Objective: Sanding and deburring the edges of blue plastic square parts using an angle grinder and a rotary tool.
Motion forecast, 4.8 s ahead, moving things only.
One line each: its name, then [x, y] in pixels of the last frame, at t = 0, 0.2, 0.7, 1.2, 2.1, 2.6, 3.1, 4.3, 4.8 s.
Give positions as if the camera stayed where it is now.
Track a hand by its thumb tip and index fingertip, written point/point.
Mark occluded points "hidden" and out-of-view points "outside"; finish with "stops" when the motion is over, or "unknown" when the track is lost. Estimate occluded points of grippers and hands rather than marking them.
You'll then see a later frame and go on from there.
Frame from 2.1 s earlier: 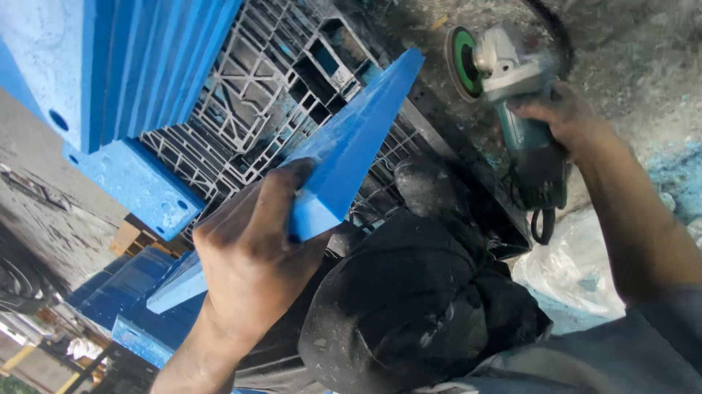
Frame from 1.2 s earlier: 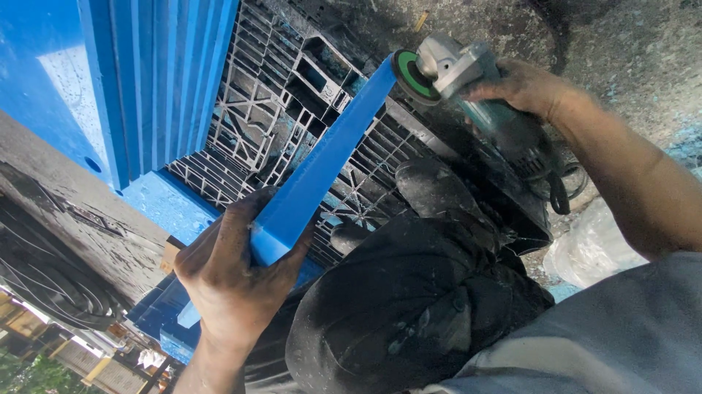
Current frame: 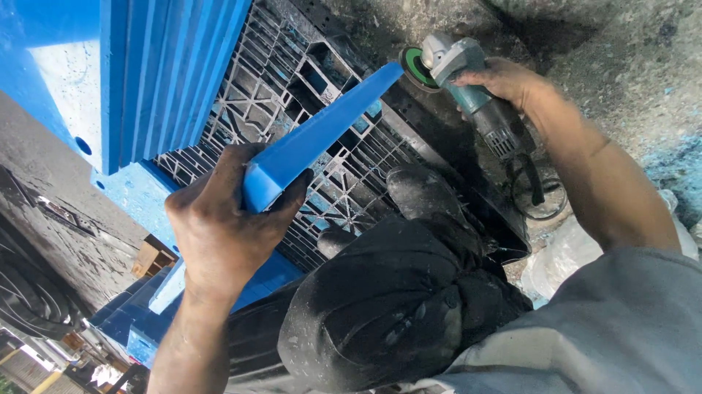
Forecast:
angle grinder with green disc: [469, 96] [471, 96] [481, 88] [465, 99] [465, 98] [511, 188] [552, 215] hidden [673, 177]
blue plastic plate with corner holes: [280, 170] [279, 163] [280, 170] [272, 170] [272, 171] [225, 295] [193, 333] [144, 253] [197, 294]
left hand: [297, 182]/[262, 152] [292, 174]/[251, 149] [294, 186]/[252, 164] [293, 181]/[255, 158] [291, 178]/[252, 150] [226, 328]/[189, 309] [222, 338]/[157, 329] [131, 250]/[49, 218] [199, 364]/[158, 361]
right hand: [458, 85]/[459, 78] [461, 82]/[461, 84] [466, 72]/[459, 81] [452, 96]/[440, 86] [451, 79]/[444, 93] [501, 171]/[486, 170] [557, 201]/[529, 194] unknown

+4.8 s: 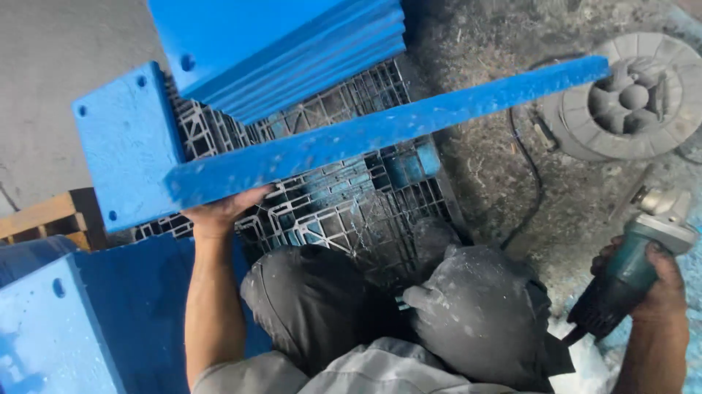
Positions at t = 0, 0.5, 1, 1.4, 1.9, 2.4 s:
angle grinder with green disc: [633, 260] [665, 218] [626, 137] [586, 55] [283, 160] [255, 171]
blue plastic plate with corner holes: [384, 131] [345, 141] [332, 148] [314, 159] [236, 190] [223, 198]
left hand: [274, 193]/[223, 157] [230, 224]/[206, 208] [241, 215]/[218, 199] [243, 213]/[225, 205] [248, 197]/[231, 181] [246, 202]/[229, 185]
right hand: [650, 250]/[618, 250] [681, 220]/[659, 214] unknown

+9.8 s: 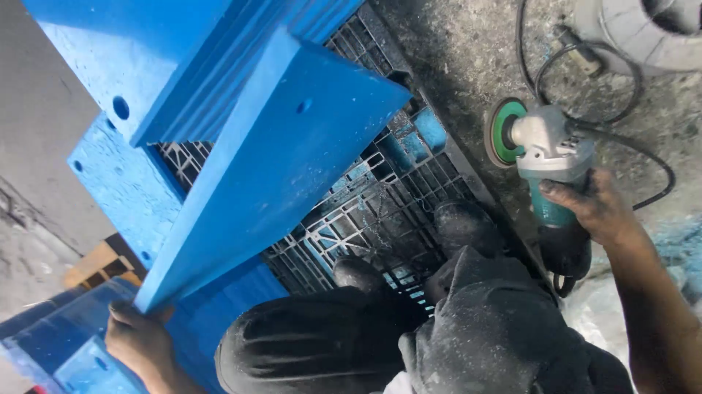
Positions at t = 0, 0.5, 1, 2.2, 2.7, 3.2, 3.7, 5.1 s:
angle grinder with green disc: [554, 186] [520, 173] [517, 165] [569, 122] [546, 122] [567, 100] outside hidden
blue plastic plate with corner holes: [269, 164] [252, 196] [269, 188] [303, 170] [306, 164] [230, 271] [253, 250] [459, 95]
left hand: [112, 300]/[142, 308] [125, 340]/[147, 326] [126, 306]/[146, 287] [328, 185]/[289, 173] [333, 185]/[294, 164] [404, 211]/[385, 128] [480, 202]/[454, 119] [457, 108]/[471, 33]
right hand: [547, 186]/[545, 164] [520, 170]/[522, 146] [514, 169]/[510, 143] [576, 125]/[510, 128] [551, 130]/[490, 129] [588, 103]/[539, 89] outside outside

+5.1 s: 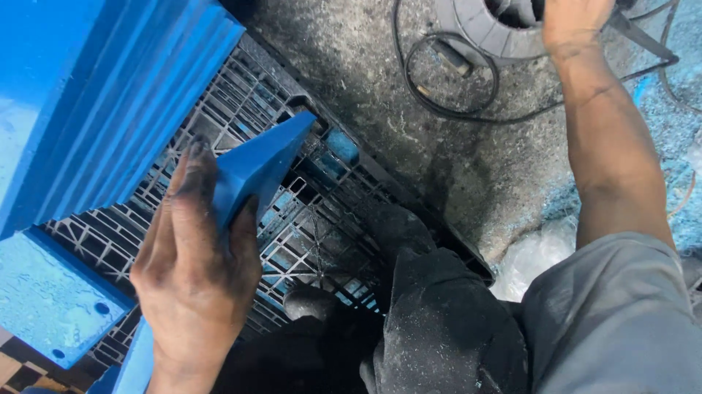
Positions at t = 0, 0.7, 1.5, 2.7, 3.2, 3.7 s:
angle grinder with green disc: hidden [500, 17] outside stops
blue plastic plate with corner holes: [233, 197] [244, 186] [191, 275] [228, 343] [74, 326] outside
left hand: [248, 200]/[204, 152] [253, 191]/[211, 145] outside outside outside outside
right hand: [558, 14]/[554, 15] [494, 36]/outside [339, 133]/[321, 95] [310, 233]/[327, 220] [183, 200]/[194, 185] [68, 199]/[49, 154]

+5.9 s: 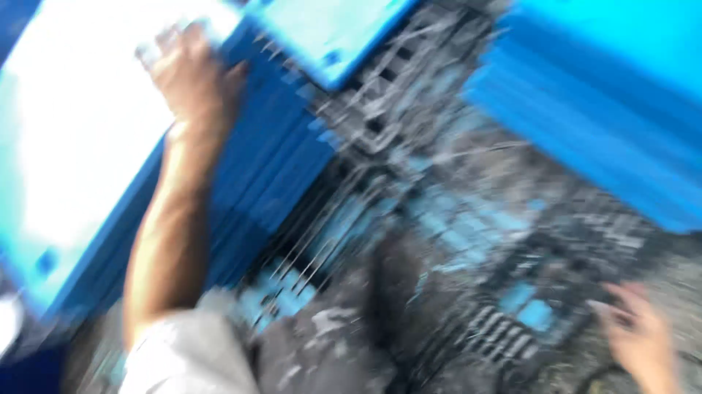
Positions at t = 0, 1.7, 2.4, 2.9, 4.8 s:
blue plastic plate with white specks: [99, 131] [342, 205] [422, 208] [403, 203] [406, 216]
small dark handheld deburring tool: [649, 302] [649, 302] [649, 302] [597, 273] hidden
right hand: [596, 307]/[605, 287] [489, 305]/[500, 288] [588, 306]/[590, 308] [586, 296]/[611, 300] unknown

